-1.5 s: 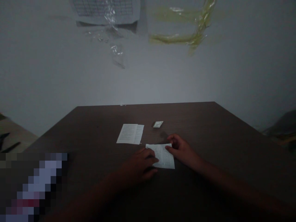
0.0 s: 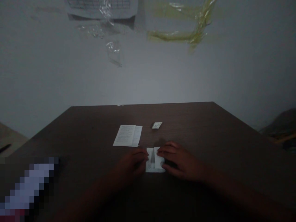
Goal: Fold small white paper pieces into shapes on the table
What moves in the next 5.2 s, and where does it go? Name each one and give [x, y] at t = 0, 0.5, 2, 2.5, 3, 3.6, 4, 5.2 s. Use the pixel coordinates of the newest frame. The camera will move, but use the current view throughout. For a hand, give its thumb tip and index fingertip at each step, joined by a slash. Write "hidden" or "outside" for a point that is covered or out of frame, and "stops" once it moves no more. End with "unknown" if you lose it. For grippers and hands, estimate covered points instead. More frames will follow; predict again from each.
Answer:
left hand: [144, 162]/[150, 163] [143, 167]/[151, 167] [141, 170]/[151, 170] [138, 172]/[146, 176] [138, 172]/[145, 176] [143, 173]/[146, 176] [143, 171]/[150, 172] [143, 172]/[145, 178]
right hand: [162, 167]/[155, 158] [161, 171]/[154, 161] [160, 179]/[152, 166] [160, 180]/[152, 165] [160, 180]/[152, 166] [160, 177]/[153, 167] [161, 174]/[152, 165] [160, 175]/[153, 167]

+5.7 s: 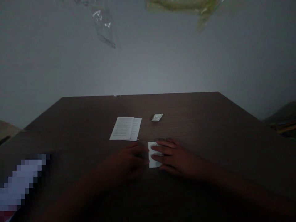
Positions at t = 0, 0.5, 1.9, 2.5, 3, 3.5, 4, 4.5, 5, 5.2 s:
right hand: [159, 169]/[152, 159] [159, 169]/[151, 160] [158, 170]/[151, 159] [157, 171]/[150, 160] [162, 148]/[158, 151] [161, 152]/[158, 147] [162, 156]/[159, 147] [162, 145]/[160, 142] stops

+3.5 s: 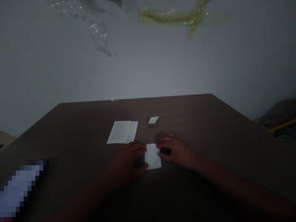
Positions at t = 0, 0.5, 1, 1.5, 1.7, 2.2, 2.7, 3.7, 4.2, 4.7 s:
left hand: [144, 165]/[149, 152] [143, 165]/[148, 152] [142, 164]/[150, 154] [142, 165]/[150, 154] [142, 165]/[150, 154] [141, 165]/[150, 155] [151, 179]/[155, 170] [144, 166]/[153, 161] [147, 167]/[150, 167] [149, 169]/[150, 169]
right hand: [158, 155]/[155, 150] [158, 158]/[156, 150] [158, 148]/[157, 145] [160, 151]/[158, 146] [159, 149]/[158, 144] [161, 164]/[158, 153] [159, 161]/[158, 157] [155, 161]/[153, 161] [152, 167]/[154, 170] [154, 168]/[154, 171]

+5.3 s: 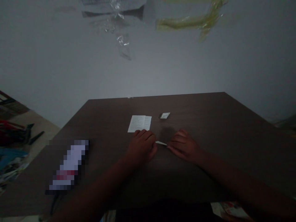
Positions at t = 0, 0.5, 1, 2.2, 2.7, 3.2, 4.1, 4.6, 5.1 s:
left hand: [153, 144]/[155, 144] [161, 153]/[161, 153] [152, 143]/[153, 143] [162, 151]/[164, 153] [157, 146]/[161, 148] [163, 150]/[164, 151] [161, 147]/[161, 149] [165, 150]/[163, 152] [162, 148]/[161, 149]
right hand: [169, 147]/[167, 148] [166, 151]/[164, 151] [169, 147]/[167, 147] [169, 147]/[166, 149] [176, 139]/[175, 140] [170, 146]/[167, 149] [176, 141]/[173, 143] [169, 148]/[165, 151] [172, 142]/[169, 146]

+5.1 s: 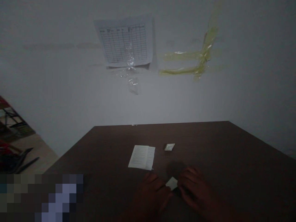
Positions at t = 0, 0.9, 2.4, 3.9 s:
white printed paper: [172, 184] [174, 186] [167, 190] [167, 185]
left hand: [170, 191]/[168, 194] [172, 194]/[170, 199] [156, 195]/[161, 194] [152, 183]/[157, 186]
right hand: [182, 184]/[178, 189] [184, 187]/[179, 190] [178, 191]/[173, 195] [178, 187]/[174, 189]

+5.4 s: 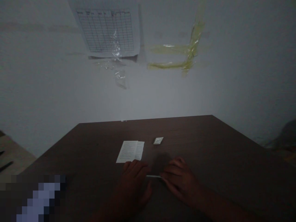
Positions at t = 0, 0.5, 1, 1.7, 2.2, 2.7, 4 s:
white printed paper: [154, 176] [159, 184] [160, 183] [162, 180] [161, 177] [159, 182] [159, 181]
left hand: [145, 180]/[151, 175] [153, 188]/[156, 193] [149, 185]/[152, 189] [155, 191]/[157, 195] [151, 185]/[153, 192] [156, 185]/[158, 191] [155, 184]/[157, 191]
right hand: [164, 177]/[159, 178] [164, 185]/[161, 190] [168, 176]/[164, 179] [165, 185]/[163, 191] [173, 176]/[167, 174] [166, 185]/[161, 188] [165, 183]/[160, 185]

